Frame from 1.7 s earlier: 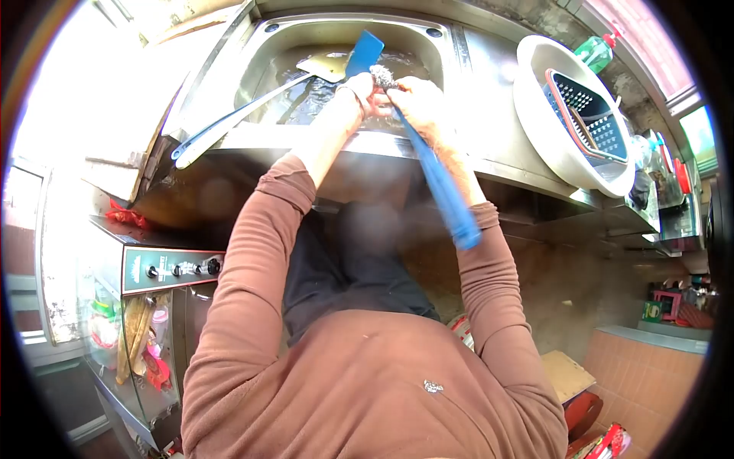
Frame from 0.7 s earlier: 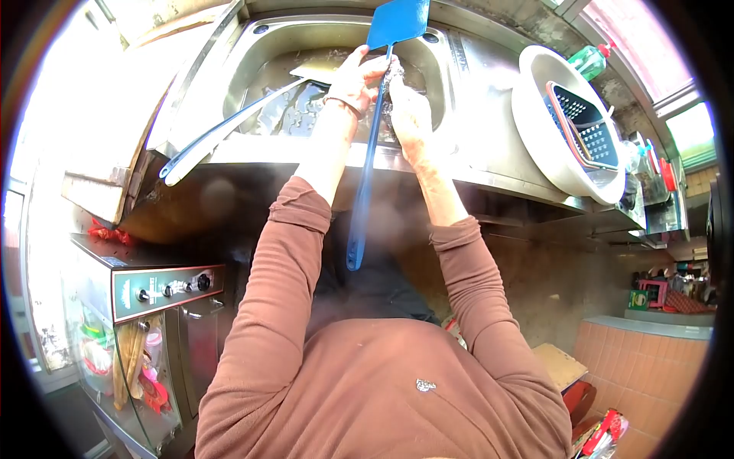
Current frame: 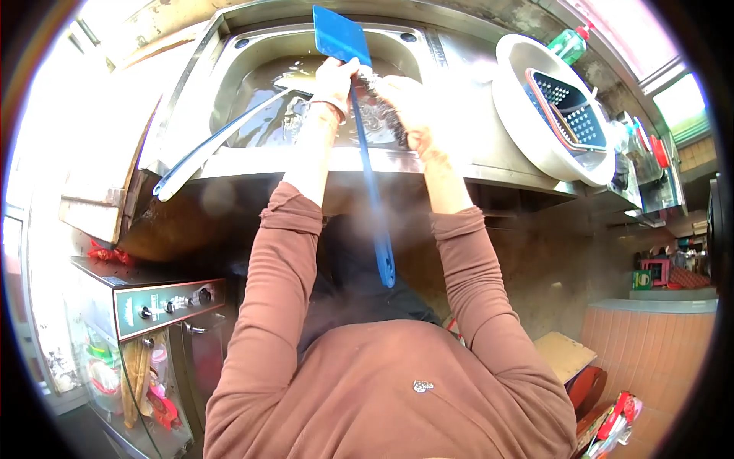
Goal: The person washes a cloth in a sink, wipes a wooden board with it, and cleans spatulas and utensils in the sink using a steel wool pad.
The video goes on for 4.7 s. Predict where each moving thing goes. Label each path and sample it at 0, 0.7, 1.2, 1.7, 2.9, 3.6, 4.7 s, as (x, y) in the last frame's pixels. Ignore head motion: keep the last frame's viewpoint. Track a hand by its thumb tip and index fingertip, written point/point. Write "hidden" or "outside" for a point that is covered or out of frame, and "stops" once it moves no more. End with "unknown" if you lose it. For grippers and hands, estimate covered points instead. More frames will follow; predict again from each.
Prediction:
blue long-handled plastic spatula: (360, 129) (382, 160) (379, 161) (379, 151) (376, 104) (352, 59) (347, 85)
steel wool pad: (373, 87) (487, 128) (457, 90) (456, 95) (339, 144) (336, 103) (330, 137)
left hand: (358, 57)/(360, 55) (436, 148)/(443, 127) (443, 155)/(448, 136) (414, 159)/(408, 135) (344, 203)/(345, 177) (328, 189)/(321, 152) (318, 170)/(330, 163)
right hand: (382, 90)/(384, 84) (494, 137)/(499, 133) (464, 97)/(466, 97) (463, 101)/(464, 100) (340, 149)/(352, 134) (337, 110)/(341, 101) (334, 142)/(328, 124)

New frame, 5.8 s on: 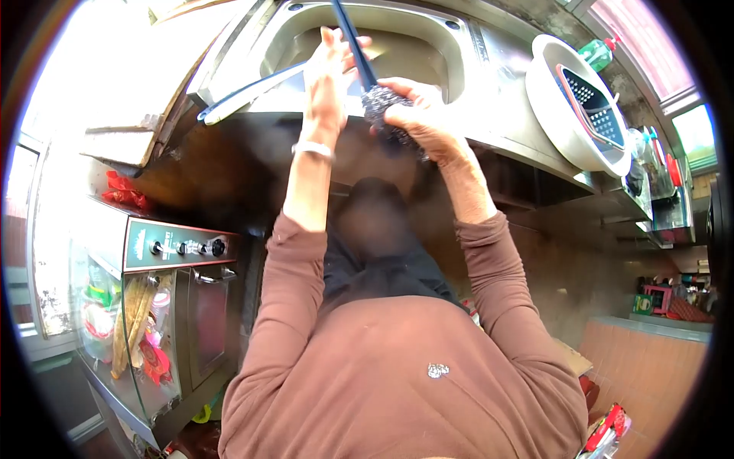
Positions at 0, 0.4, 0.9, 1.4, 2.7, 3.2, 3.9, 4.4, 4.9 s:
blue long-handled plastic spatula: (346, 28) (364, 54) (395, 38) (381, 33) (427, 76) (466, 124) (463, 124) (468, 120) (472, 123)
steel wool pad: (383, 108) (399, 144) (411, 92) (416, 157) (432, 52) (523, 99) (484, 75) (467, 70) (471, 99)
left hand: (326, 35)/(349, 36) (344, 12)/(368, 19) (395, 12)/(394, 20) (383, 29)/(395, 32) (409, 134)/(411, 130) (422, 166)/(430, 144) (417, 167)/(429, 141) (421, 167)/(435, 143) (414, 163)/(433, 140)
right hand: (386, 114)/(371, 88) (403, 149)/(390, 134) (410, 101)/(403, 97) (424, 166)/(409, 157) (440, 58)/(430, 61) (523, 106)/(525, 103) (488, 77)/(488, 76) (475, 71)/(471, 67) (478, 94)/(470, 90)

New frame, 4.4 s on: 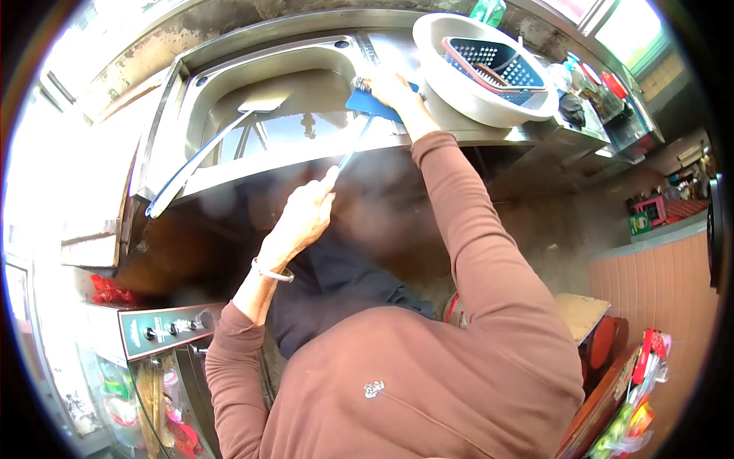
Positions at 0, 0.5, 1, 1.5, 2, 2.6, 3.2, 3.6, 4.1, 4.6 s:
blue long-handled plastic spatula: (359, 137) (362, 138) (289, 131) (272, 129) (247, 137) (225, 84) (280, 37) (347, 32) (343, 47) (347, 45)
steel wool pad: (361, 84) (367, 112) (389, 58) (383, 62) (381, 63) (379, 75) stops
left hand: (331, 196)/(336, 170) (323, 196)/(332, 169) (266, 193)/(265, 170) (267, 141)/(270, 138) (278, 116)/(277, 114) (272, 74)/(269, 75) (318, 28)/(329, 21) (356, 35)/(369, 33) (372, 43)/(377, 36) (241, 119)/(238, 120)
right hand: (368, 82)/(364, 80) (371, 104)/(365, 104) (392, 61)/(390, 60) (386, 61)/(388, 65) (382, 65)/(386, 69) (386, 78)/(384, 78) (383, 76)/(385, 69) stops

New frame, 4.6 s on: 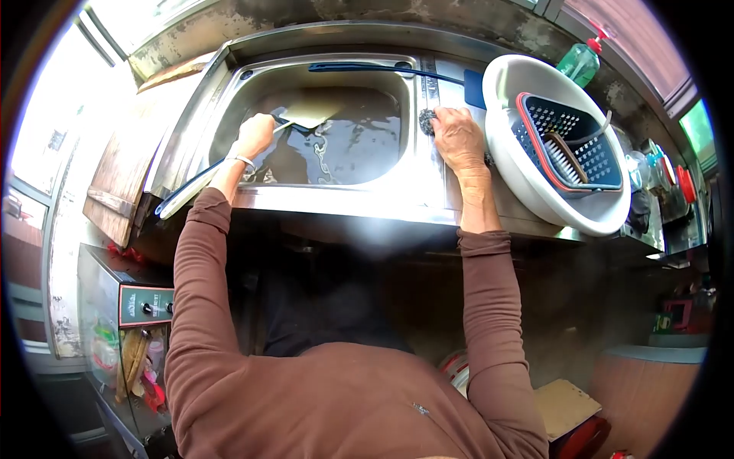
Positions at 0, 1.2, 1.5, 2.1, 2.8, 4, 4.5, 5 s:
white long-handled plastic spatula: (244, 153) (322, 220) (319, 228) (323, 216) (321, 214) (331, 212) stops
steel wool pad: (429, 122) (429, 136) (426, 146) (426, 126) (424, 132) (448, 126) (452, 116) (460, 163)
left hand: (272, 131)/(270, 131) (378, 206)/(376, 203) (385, 193)/(389, 189) (395, 187)/(392, 183) (398, 189)/(398, 186) (399, 187)/(400, 177) stops
right hand: (435, 119)/(438, 118) (432, 136)/(436, 130) (424, 149)/(429, 142) (423, 130)/(431, 126) (424, 137)/(430, 135) (452, 134)/(453, 136) (457, 121)/(456, 124) (458, 167)/(457, 165)

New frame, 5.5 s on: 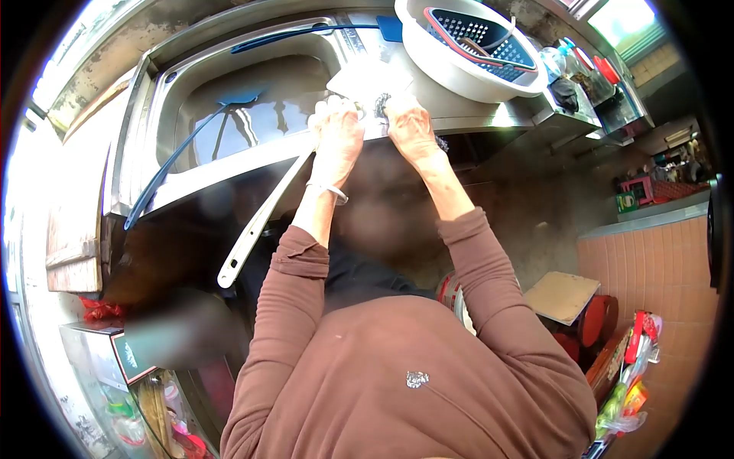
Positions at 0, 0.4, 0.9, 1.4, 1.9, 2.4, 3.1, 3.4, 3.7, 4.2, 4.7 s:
white long-handled plastic spatula: (303, 161) (306, 159) (307, 155) (304, 154) (302, 157) (303, 156) (304, 156) (304, 156) (299, 160) (208, 156) (182, 120)
steel wool pad: (384, 106) (388, 66) (386, 63) (382, 100) (375, 65) (364, 53) (362, 50) (364, 90) (369, 55) (291, 85) (307, 53)
left hand: (352, 118)/(351, 117) (352, 117)/(352, 117) (352, 115)/(353, 109) (352, 114)/(353, 109) (356, 114)/(353, 110) (357, 115)/(356, 110) (355, 114)/(355, 109) (354, 114)/(353, 108) (352, 112)/(352, 108) (249, 124)/(258, 115) (218, 92)/(222, 94)
right hand: (390, 104)/(389, 105) (391, 66)/(391, 69) (390, 65)/(389, 69) (388, 99)/(386, 102) (380, 67)/(379, 69) (368, 51)/(367, 52) (367, 51)/(366, 51) (369, 92)/(371, 88) (374, 57)/(373, 57) (298, 95)/(300, 95) (307, 49)/(302, 44)

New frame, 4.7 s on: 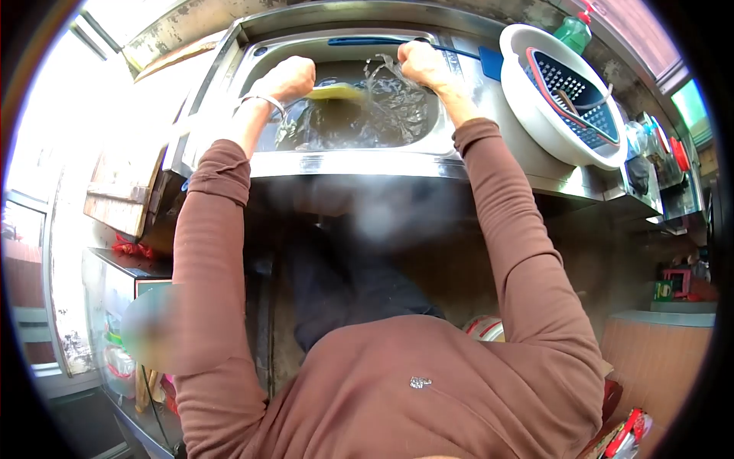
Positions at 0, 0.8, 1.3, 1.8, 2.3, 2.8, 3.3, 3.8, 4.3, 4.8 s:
white long-handled plastic spatula: (266, 101) (378, 177) (391, 187) (391, 186) (390, 186) (391, 181) (394, 181) (391, 177) (385, 180) (387, 182)
steel wool pad: (406, 68) (467, 91) (458, 131) (453, 91) (458, 87) (487, 128) (486, 118) (474, 87) (499, 148) (494, 107)
left hand: (309, 83)/(312, 86) (448, 146)/(441, 141) (450, 150)/(449, 146) (449, 155)/(449, 155) (452, 158)/(449, 158) (451, 153)/(450, 156) (449, 152)/(447, 146) (450, 144)/(449, 142) stops
right hand: (408, 64)/(402, 57) (472, 94)/(471, 89) (457, 134)/(459, 132) (453, 99)/(457, 96) (458, 90)/(460, 87) (488, 128)/(491, 125) (490, 122)/(491, 119) (478, 88)/(477, 87) (507, 154)/(503, 152) (490, 111)/(496, 110)

